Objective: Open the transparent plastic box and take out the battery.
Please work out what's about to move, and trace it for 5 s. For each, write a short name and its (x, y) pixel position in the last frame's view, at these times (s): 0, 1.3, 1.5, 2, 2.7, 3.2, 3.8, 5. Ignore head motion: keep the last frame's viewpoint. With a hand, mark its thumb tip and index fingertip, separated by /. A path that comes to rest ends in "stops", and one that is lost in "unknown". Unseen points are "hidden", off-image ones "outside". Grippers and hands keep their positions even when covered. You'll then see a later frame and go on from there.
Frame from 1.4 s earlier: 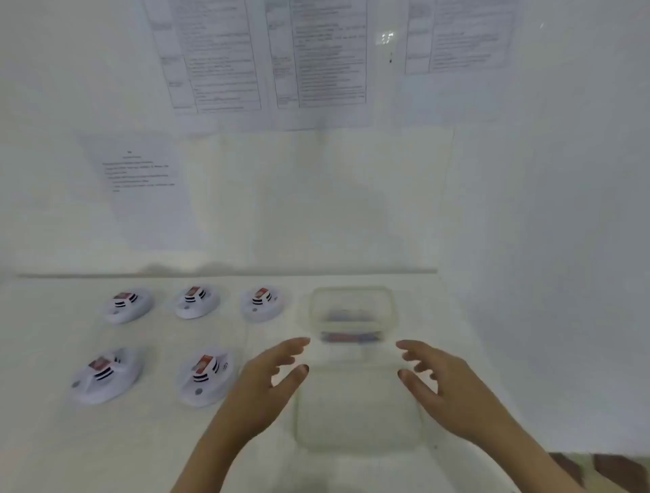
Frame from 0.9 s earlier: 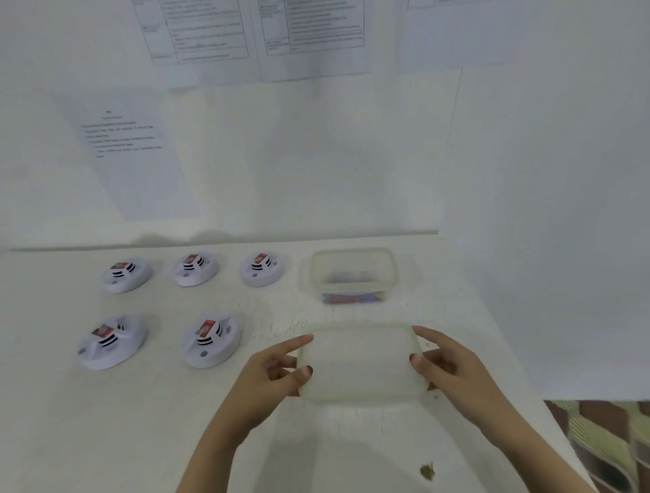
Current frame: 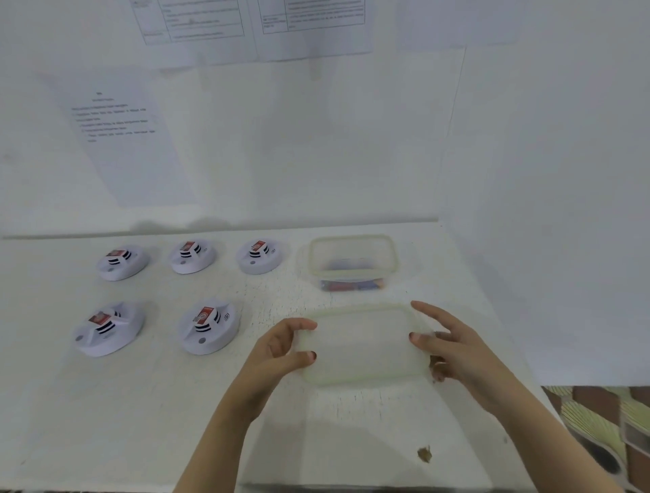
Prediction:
large clear lid with green rim: (366, 345) (371, 356) (369, 352) (365, 353) (366, 314) (352, 192) (349, 224) (350, 213)
small clear plastic battery box: (351, 269) (351, 269) (351, 269) (351, 269) (351, 269) (351, 269) (351, 269) (360, 281)
small clear lid with green rim: (351, 255) (351, 255) (351, 255) (351, 255) (351, 255) (351, 255) (351, 255) (360, 266)
left hand: (316, 362)/(319, 332) (343, 378)/(347, 333) (340, 373)/(340, 333) (336, 341)/(340, 287) (290, 335)/(310, 306) (300, 201)/(298, 190) (311, 233)/(309, 226) (323, 271)/(320, 253)
right hand: (408, 337)/(406, 305) (403, 349)/(393, 306) (393, 344)/(392, 309) (401, 307)/(396, 275) (447, 320)/(419, 307) (401, 186)/(411, 182) (389, 226)/(389, 225) (397, 263)/(390, 245)

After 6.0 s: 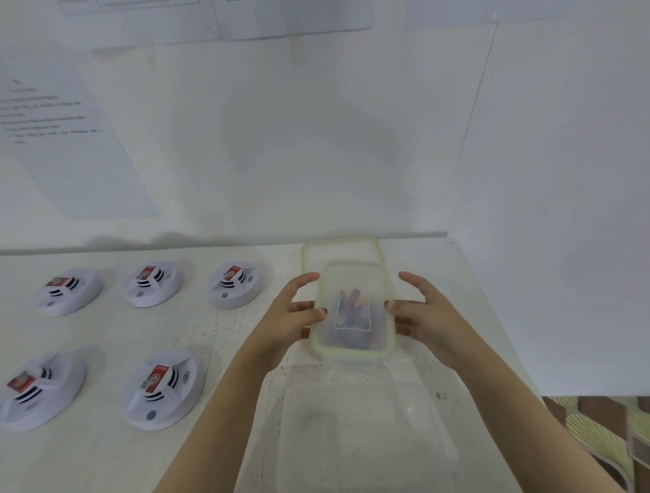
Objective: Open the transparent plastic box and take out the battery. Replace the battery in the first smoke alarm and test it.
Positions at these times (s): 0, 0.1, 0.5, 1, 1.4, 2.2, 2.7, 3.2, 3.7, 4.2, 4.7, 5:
small clear lid with green rim: (353, 308) (352, 308) (352, 308) (352, 309) (354, 314) (343, 227) (343, 254) stops
white round smoke alarm: (164, 388) (164, 388) (164, 388) (164, 388) (164, 388) (164, 388) (164, 388) (164, 388) (172, 384) (136, 393) (110, 398) (97, 399)
white alarm mounting plate: hidden hidden hidden hidden hidden hidden hidden hidden hidden (112, 389) (98, 395) (86, 397)
left hand: (322, 314)/(323, 277) (321, 318)/(324, 281) (323, 325)/(310, 288) (316, 275)/(315, 248) (300, 305)/(297, 275) (284, 224)/(286, 219) (289, 262)/(285, 249) (295, 314)/(299, 299) (205, 402)/(166, 343) (94, 429)/(141, 352) (82, 459)/(114, 346) (93, 469)/(109, 356)
right hand: (382, 304)/(392, 273) (380, 305)/(384, 274) (378, 300)/(380, 268) (372, 325)/(394, 270) (407, 279)/(414, 265) (395, 208)/(391, 211) (384, 249)/(390, 233) (406, 305)/(394, 301) (241, 374)/(246, 335) (92, 457)/(144, 344) (49, 470)/(119, 351) (41, 445)/(91, 367)

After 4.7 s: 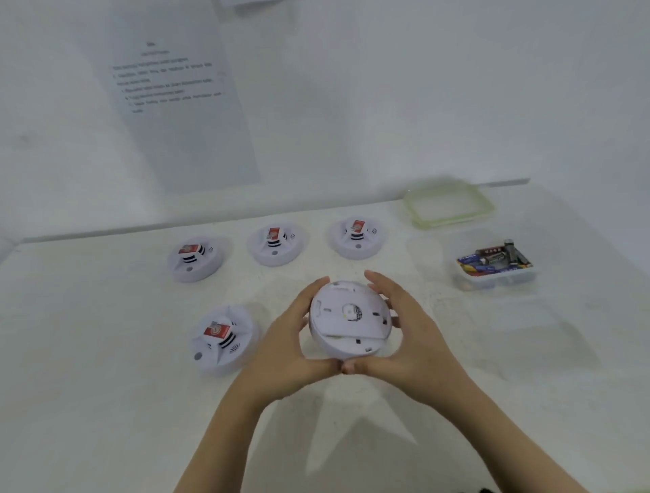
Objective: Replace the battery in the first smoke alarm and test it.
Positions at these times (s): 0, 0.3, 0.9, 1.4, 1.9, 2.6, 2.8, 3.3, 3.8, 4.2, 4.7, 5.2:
white round smoke alarm: (350, 319) (338, 321) (342, 333) (344, 335) (307, 312) (441, 299) (490, 295) (552, 297) (554, 296) (509, 286) (533, 300) (549, 306)
white alarm mounting plate: (351, 313) (340, 316) (345, 331) (349, 329) (385, 367) (408, 368) stops
red AA battery: hidden hidden hidden hidden (331, 305) (459, 298) (502, 296) (542, 295) (544, 290) (569, 328) (555, 325) (555, 325)
black Eveready AA battery: hidden hidden hidden hidden (319, 307) (453, 295) (501, 291) (563, 293) (564, 291) (517, 279) (544, 296) (561, 301)
left hand: (354, 365)/(331, 279) (356, 375)/(329, 288) (351, 385)/(335, 295) (350, 381)/(336, 300) (333, 354)/(301, 280) (463, 353)/(443, 260) (508, 345)/(502, 255) (575, 343)/(575, 256) (560, 327)/(608, 261) (561, 329)/(482, 249) (573, 345)/(513, 259) (576, 345)/(550, 260)
right hand: (342, 371)/(362, 275) (337, 350)/(344, 289) (346, 356)/(330, 299) (356, 356)/(338, 305) (380, 377)/(365, 324) (478, 303)/(460, 261) (522, 294)/(496, 267) (555, 292)/(553, 280) (568, 278)/(567, 272) (588, 316)/(597, 312) (582, 304)/(534, 248) (589, 317)/(538, 268)

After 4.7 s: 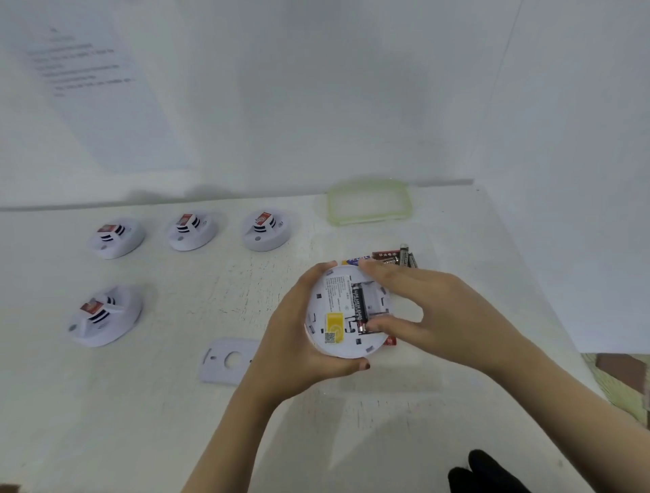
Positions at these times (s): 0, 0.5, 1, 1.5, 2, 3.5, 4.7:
white round smoke alarm: (348, 311) (359, 319) (352, 318) (346, 312) (319, 294) (338, 245) (359, 242)
black Eveready AA battery: (360, 308) (369, 315) (364, 316) (359, 312) (397, 337) (372, 383) (372, 383)
black Eveready AA battery: (404, 256) (404, 256) (404, 256) (404, 256) (404, 256) hidden (379, 238)
left hand: (371, 361)/(336, 266) (379, 362)/(358, 272) (371, 366)/(343, 278) (372, 356)/(340, 272) (349, 338)/(308, 256) (362, 279)/(329, 213) (379, 273)/(350, 207)
right hand: (367, 321)/(355, 257) (380, 335)/(364, 278) (375, 337)/(355, 276) (363, 343)/(350, 294) (405, 330)/(391, 341) (395, 243)/(398, 247) (376, 227)/(377, 222)

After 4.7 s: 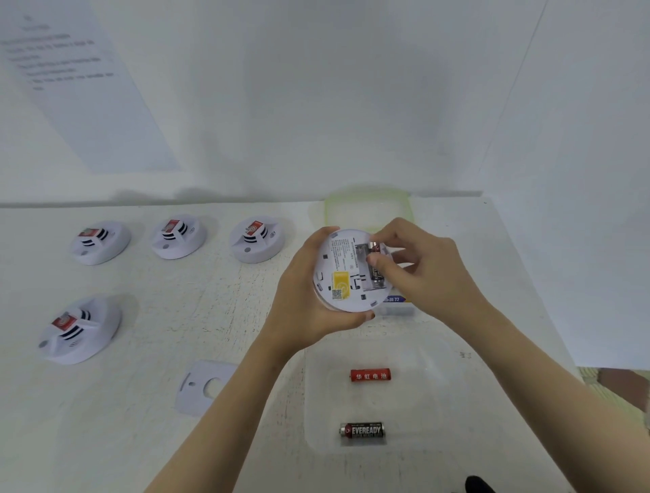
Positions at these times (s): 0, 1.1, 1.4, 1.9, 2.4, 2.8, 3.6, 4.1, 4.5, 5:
white round smoke alarm: (352, 270) (360, 274) (357, 271) (341, 269) (338, 268) (343, 272) (346, 285) (326, 297) (237, 331) (121, 342)
white alarm mounting plate: (208, 387) (208, 387) (208, 387) (208, 387) (208, 387) (208, 387) (208, 387) (208, 387) (208, 387) (193, 396)
black Eveready AA battery: (376, 264) (383, 269) (382, 267) (362, 264) (359, 263) (365, 269) (369, 277) (350, 290) (254, 325) (131, 338)
black Eveready AA battery: (413, 289) (413, 289) (413, 289) (413, 289) (408, 282) (369, 249) (357, 281) (338, 293) (246, 328) (131, 337)
left hand: (373, 307)/(344, 231) (375, 315)/(344, 232) (375, 312)/(342, 230) (361, 306)/(332, 231) (360, 308)/(330, 232) (366, 312)/(335, 235) (369, 332)/(333, 242) (349, 351)/(308, 251) (258, 390)/(224, 277) (135, 395)/(122, 297)
right hand: (372, 253)/(373, 248) (379, 247)/(370, 235) (379, 242)/(375, 229) (405, 263)/(400, 252) (407, 270)/(402, 267) (379, 250)/(379, 243) (362, 301)/(368, 241) (343, 313)/(345, 256) (263, 335)/(258, 287) (185, 421)/(210, 354)

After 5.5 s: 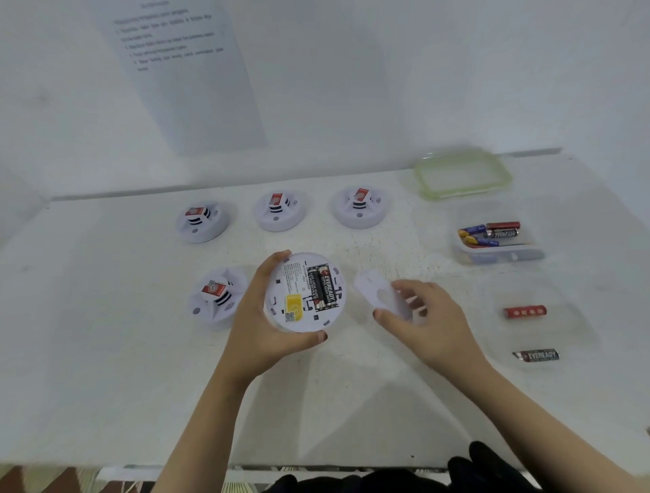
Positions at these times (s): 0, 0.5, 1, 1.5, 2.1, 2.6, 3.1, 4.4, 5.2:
white round smoke alarm: (305, 293) (315, 294) (312, 287) (310, 279) (310, 282) (309, 277) (310, 277) (316, 272) (317, 291)
white alarm mounting plate: (384, 296) (316, 295) (304, 286) (298, 282) (301, 278) (299, 274) (303, 274) hidden hidden
left hand: (326, 338)/(294, 257) (326, 341)/(297, 259) (320, 332)/(299, 252) (322, 326)/(297, 245) (320, 330)/(305, 247) (318, 324)/(305, 238) (325, 325)/(303, 240) (335, 313)/(298, 238) (333, 320)/(314, 267)
right hand: (375, 311)/(386, 280) (326, 314)/(313, 266) (316, 306)/(304, 257) (311, 305)/(303, 251) (316, 303)/(303, 250) (306, 298)/(304, 248) (298, 297)/(312, 252) (345, 272)/(333, 240) (324, 319)/(329, 262)

